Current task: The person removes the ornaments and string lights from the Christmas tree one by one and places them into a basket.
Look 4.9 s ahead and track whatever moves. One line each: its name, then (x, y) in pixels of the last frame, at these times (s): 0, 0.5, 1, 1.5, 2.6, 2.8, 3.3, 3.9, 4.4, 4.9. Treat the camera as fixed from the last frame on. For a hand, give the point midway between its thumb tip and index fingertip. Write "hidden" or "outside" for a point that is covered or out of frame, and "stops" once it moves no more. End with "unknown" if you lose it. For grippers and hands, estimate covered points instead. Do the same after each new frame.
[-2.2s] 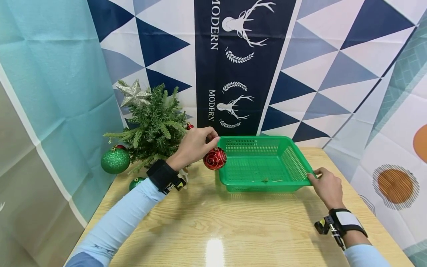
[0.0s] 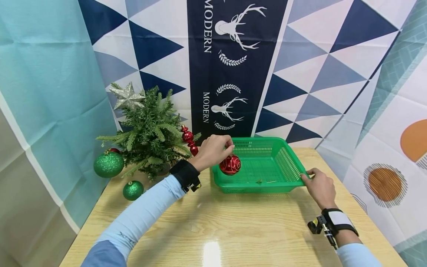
red ball ornament with gold swirls: (230, 165) (232, 165) (234, 165) (237, 166) (241, 167) (240, 168) (240, 172) (238, 177) (226, 163) (226, 163)
left hand: (241, 147) (243, 148) (246, 148) (248, 149) (251, 152) (251, 152) (251, 157) (249, 166) (206, 118) (185, 119)

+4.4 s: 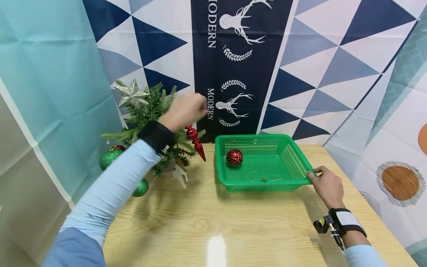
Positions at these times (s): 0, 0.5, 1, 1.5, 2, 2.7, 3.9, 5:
red finial ornament: (195, 142) (195, 142) (195, 141) (194, 135) (194, 135) (195, 127) (209, 135) (219, 141)
left hand: (211, 115) (189, 116) (186, 114) (188, 105) (184, 104) (190, 98) (214, 106) (228, 115)

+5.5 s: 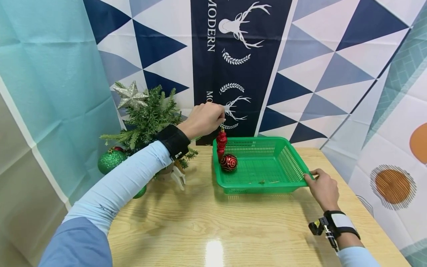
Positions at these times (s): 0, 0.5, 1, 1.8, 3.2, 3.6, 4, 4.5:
red finial ornament: (222, 145) (225, 147) (227, 148) (233, 152) (244, 157) (250, 161) (254, 162) (251, 167)
left hand: (230, 120) (234, 122) (237, 125) (245, 129) (253, 134) (258, 137) (263, 139) (259, 144)

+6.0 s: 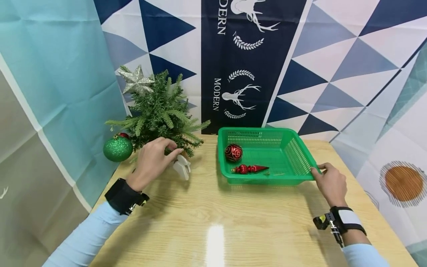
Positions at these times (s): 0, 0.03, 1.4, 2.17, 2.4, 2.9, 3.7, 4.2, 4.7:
white snowman ornament: (181, 167) (182, 167) (181, 165) (196, 164) (202, 159) (210, 160) (221, 156) (224, 154) (226, 153)
left hand: (185, 150) (185, 150) (188, 142) (201, 140) (207, 138) (217, 136) (229, 136) (233, 134) (235, 132)

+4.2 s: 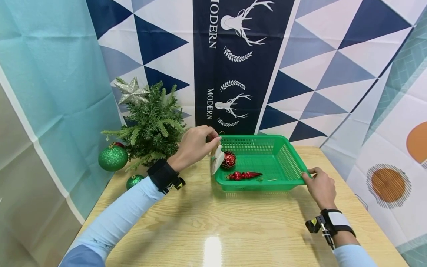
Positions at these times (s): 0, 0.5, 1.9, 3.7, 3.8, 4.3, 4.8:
white snowman ornament: (217, 159) (219, 158) (228, 157) (239, 158) (240, 159) (244, 163) (245, 164)
left hand: (226, 140) (228, 138) (238, 138) (251, 139) (252, 140) (256, 145) (258, 145)

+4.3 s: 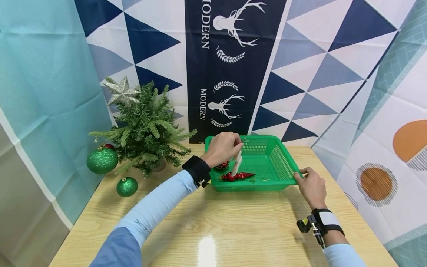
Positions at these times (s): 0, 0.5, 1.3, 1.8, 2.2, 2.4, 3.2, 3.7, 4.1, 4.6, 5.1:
white snowman ornament: (237, 164) (238, 165) (240, 167) (228, 174) stops
small green glitter ball ornament: (127, 187) (127, 187) (127, 187) (127, 187) (127, 187) (127, 187) (127, 187) (128, 185) (126, 182) (123, 177) (125, 178)
left hand: (249, 145) (250, 146) (252, 148) (246, 146) (206, 136) (155, 124) (125, 168) (129, 173) (127, 170) (120, 165) (120, 169)

